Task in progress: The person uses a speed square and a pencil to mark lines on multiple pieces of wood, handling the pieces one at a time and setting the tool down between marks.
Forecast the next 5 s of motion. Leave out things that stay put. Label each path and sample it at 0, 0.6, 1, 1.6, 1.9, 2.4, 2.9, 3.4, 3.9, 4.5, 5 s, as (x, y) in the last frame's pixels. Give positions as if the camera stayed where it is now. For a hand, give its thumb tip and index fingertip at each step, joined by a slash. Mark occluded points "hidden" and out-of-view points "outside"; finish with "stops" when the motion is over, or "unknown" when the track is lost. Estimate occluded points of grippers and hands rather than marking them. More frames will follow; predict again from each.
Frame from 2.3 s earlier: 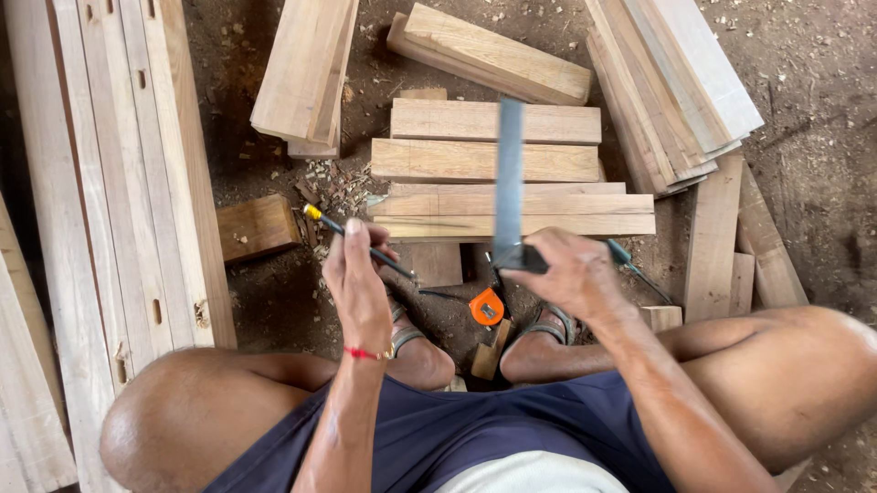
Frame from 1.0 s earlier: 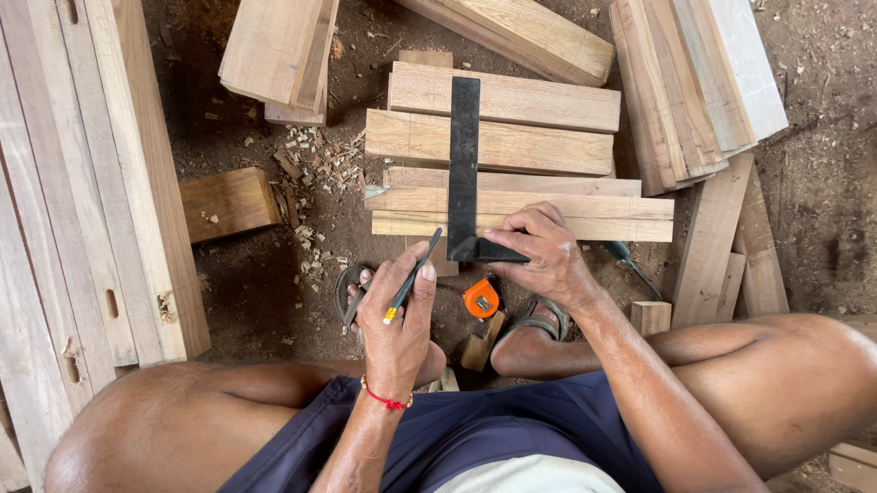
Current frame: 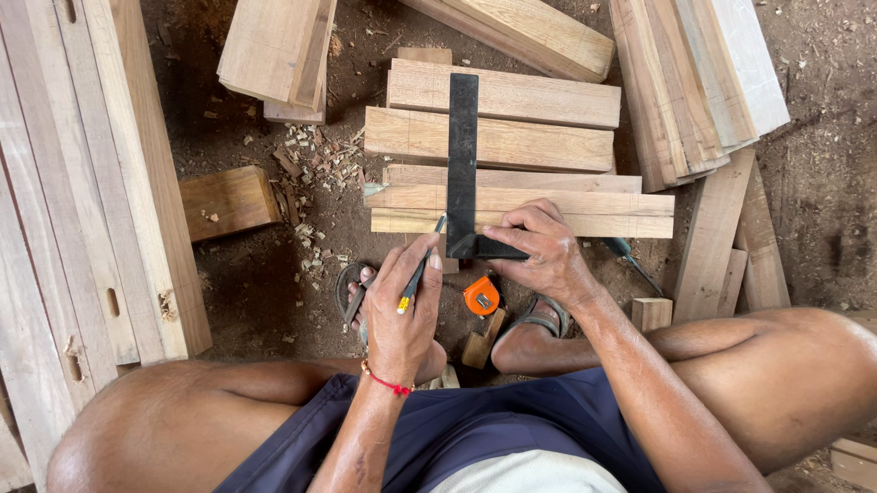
black metal try square: (462, 186) (461, 187) (459, 187) (743, 196) (780, 191) (706, 176) (832, 177) (770, 127) (464, 152) (446, 151) (445, 149)
dark pencil with yellow end: (421, 264) (422, 273) (419, 273) (347, 184) (376, 201) (389, 172) (364, 178) (351, 176) (283, 236) (306, 281) (340, 281)
wooden plank with reddish and pale faces: (522, 212) (522, 212) (522, 212) (533, 212) (553, 199) (552, 191) (556, 176) (519, 171) (524, 165) (516, 176) (516, 176)
left hand: (437, 258)/(432, 234) (436, 266)/(434, 244) (433, 266)/(433, 246) (371, 199)/(373, 203) (399, 207)/(379, 226) (401, 175)/(390, 211) (383, 189)/(388, 186) (371, 190)/(363, 171) (296, 215)/(328, 215) (304, 256)/(354, 260) (362, 263)/(380, 259)
right hand: (492, 267)/(485, 233) (489, 269)/(485, 235) (489, 268)/(484, 235) (698, 207)/(715, 189) (695, 196)/(729, 207) (640, 173)/(664, 185) (712, 201)/(730, 192) (647, 186)/(668, 178) (488, 228)/(492, 190) (475, 239)/(472, 194) (478, 239)/(474, 193)

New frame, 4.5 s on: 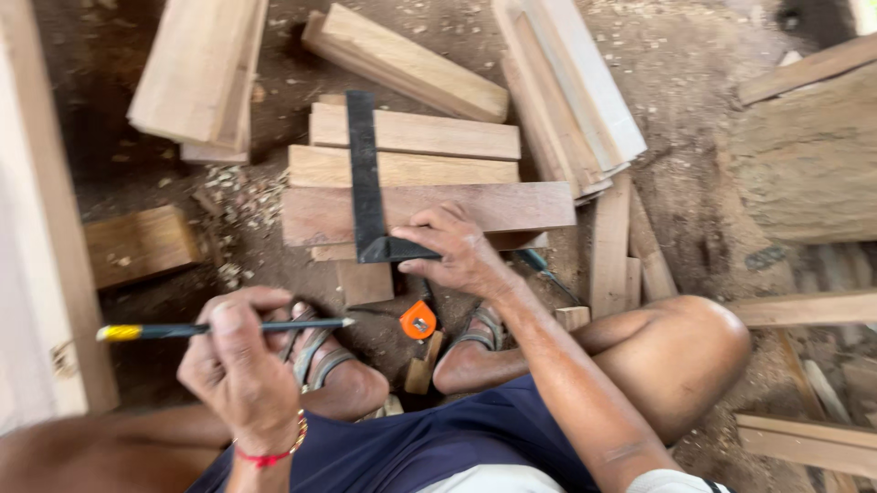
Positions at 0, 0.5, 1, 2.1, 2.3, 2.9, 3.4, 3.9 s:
black metal try square: (367, 196) (367, 194) (367, 197) (621, 187) (659, 188) (646, 164) (657, 173) (618, 177)
dark pencil with yellow end: (226, 329) (264, 326) (375, 339) (269, 227) (271, 229) (293, 214) (285, 223) (300, 224)
wooden plank with reddish and pale faces: (430, 211) (430, 211) (430, 211) (444, 211) (464, 207) (473, 229) (481, 218) (462, 209)
left hand: (222, 304)/(278, 304) (285, 305)/(304, 300) (391, 330)/(388, 324) (294, 225)/(286, 216) (287, 211)/(292, 213) (318, 211)/(283, 250) (306, 210)/(298, 253) (318, 235)/(307, 226)
right hand: (403, 274)/(396, 232) (407, 274)/(398, 232) (407, 271)/(401, 235) (586, 220)/(596, 218) (616, 204)/(627, 208) (610, 193)/(623, 194) (626, 194)/(633, 195) (588, 212)/(601, 214)

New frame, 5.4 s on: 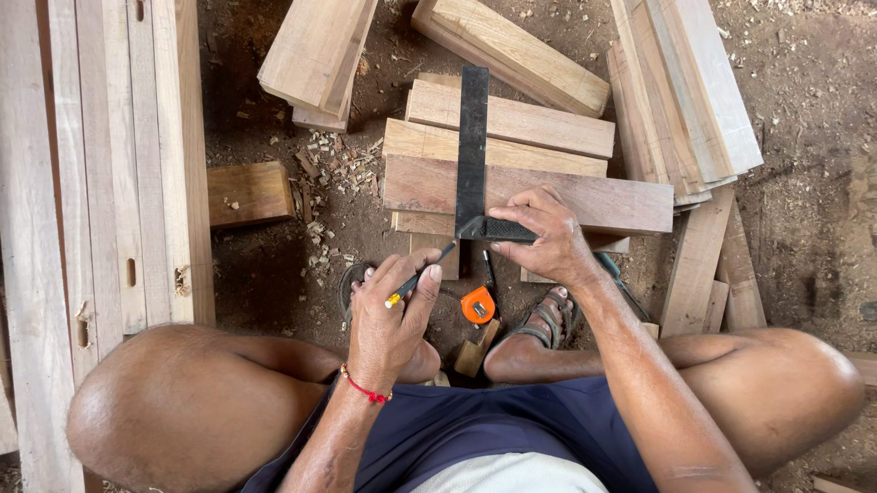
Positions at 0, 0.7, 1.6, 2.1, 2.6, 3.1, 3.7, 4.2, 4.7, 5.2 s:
black metal try square: (471, 171) (472, 169) (471, 170) (472, 173) (474, 170) (474, 171) (478, 168) (480, 172) (469, 171) (420, 168)
dark pencil with yellow end: (421, 274) (417, 265) (426, 262) (441, 257) (447, 228) (449, 214) (427, 258) (453, 214) (367, 245) (336, 249)
left hand: (436, 270)/(432, 256) (431, 264)/(427, 242) (437, 265)/(434, 238) (451, 257)/(449, 231) (455, 228)/(453, 202) (460, 213)/(458, 188) (438, 249)/(443, 238) (466, 220)/(463, 188) (381, 234)/(383, 218) (350, 240)/(349, 220)
right hand: (496, 252)/(493, 215) (496, 252)/(493, 216) (496, 251)/(492, 215) (494, 250)/(492, 215) (499, 248)/(495, 216) (501, 246)/(496, 216) (501, 245)/(497, 212) (505, 245)/(502, 215) (493, 251)/(488, 213) (448, 248)/(441, 210)

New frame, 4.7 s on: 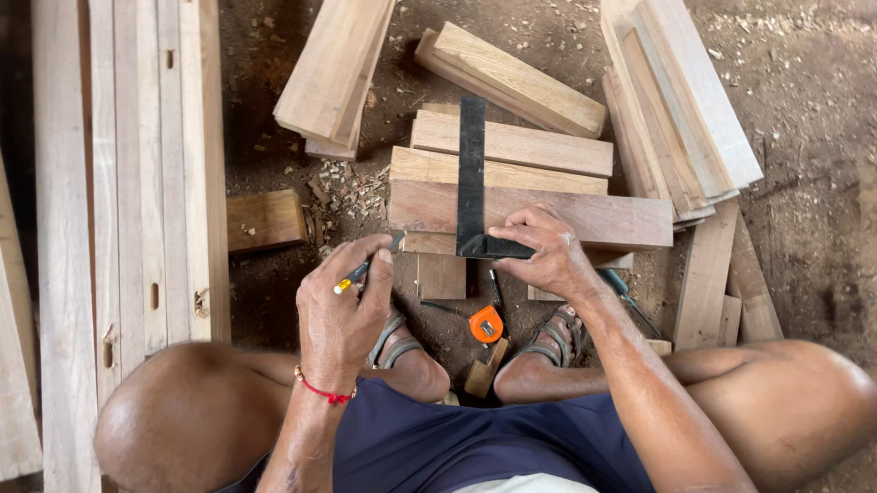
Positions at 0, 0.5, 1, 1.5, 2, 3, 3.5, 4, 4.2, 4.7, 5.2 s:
black metal try square: (470, 192) (423, 190) (416, 190) (417, 189) (418, 191) (419, 191) (511, 194) (570, 216) (575, 222) (586, 211) (584, 213)
dark pencil with yellow end: (370, 263) (342, 267) (354, 268) (361, 268) (363, 271) (362, 274) (534, 246) (604, 289) (603, 287) (600, 287) (646, 321)
left hand: (383, 252)/(385, 237) (355, 259)/(353, 239) (368, 262)/(366, 243) (374, 261)/(373, 242) (376, 264)/(376, 246) (381, 263)/(379, 290) (565, 254)/(571, 232) (566, 291)/(590, 238) (574, 294)/(589, 258) (574, 294)/(581, 223) (539, 280)/(585, 242)
right hand: (496, 268)/(489, 231) (452, 266)/(443, 229) (447, 267)/(438, 231) (446, 269)/(436, 233) (447, 270)/(437, 233) (447, 267)/(441, 230) (531, 259)/(514, 241) (613, 281)/(580, 277) (586, 280)/(573, 275) (580, 276)/(569, 273) (646, 299)/(623, 294)

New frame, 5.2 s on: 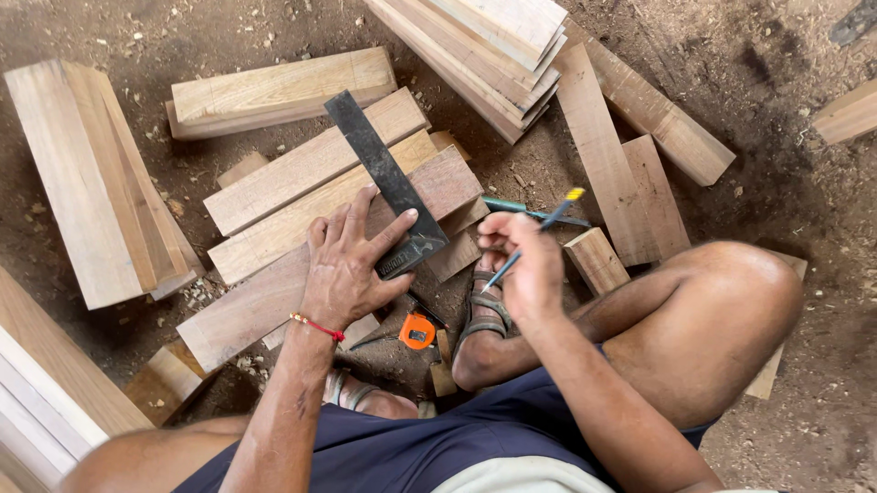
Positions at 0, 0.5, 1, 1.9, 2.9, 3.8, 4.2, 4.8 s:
black metal try square: (393, 185) (390, 185) (384, 184) (384, 188) (527, 164) (559, 144) (427, 200) (405, 210)
dark pencil with yellow end: (533, 240) (528, 256) (488, 261) (468, 230) (570, 233) (588, 238) (508, 250) (480, 261)
left hand: (405, 281)/(413, 216) (403, 283)/(411, 218) (394, 283)/(406, 217) (397, 286)/(405, 222) (375, 287)/(365, 204) (315, 272)/(323, 268) (341, 280)/(344, 279) (351, 285)/(361, 289)
right hand: (519, 218)/(494, 228) (508, 244)/(497, 238) (462, 255)/(461, 236) (438, 226)/(436, 210) (556, 208)/(546, 216) (585, 211)/(574, 217) (483, 248)/(470, 251) (452, 260)/(442, 268)

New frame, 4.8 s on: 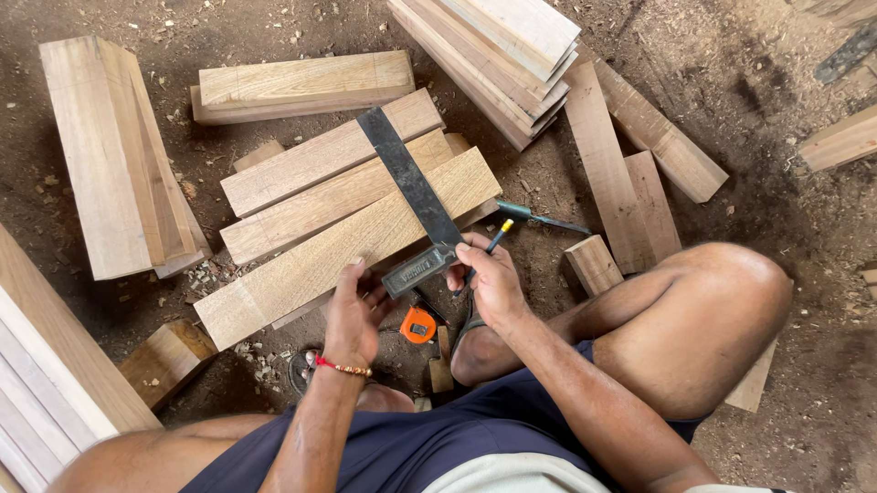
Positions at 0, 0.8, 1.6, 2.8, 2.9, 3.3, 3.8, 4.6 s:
black metal try square: (418, 196) (413, 186) (415, 183) (404, 212) (384, 219) (321, 276) (271, 324) (261, 312)
dark pencil with yellow end: (488, 251) (482, 250) (516, 254) (538, 235) (496, 244) (326, 344) (257, 446) (192, 482)
left hand: (358, 267)/(367, 272) (424, 280)/(433, 220) (423, 281)/(435, 219) (409, 272)/(401, 231) (380, 276)/(371, 248) (325, 321)/(351, 298) (228, 427)/(240, 400) (183, 465)/(184, 446)
right hand: (461, 249)/(450, 255) (459, 245)/(440, 251) (494, 242)/(493, 234) (503, 254)/(499, 250) (467, 277)/(466, 273) (369, 352)/(362, 322) (344, 365)/(317, 342) (337, 358)/(309, 334)

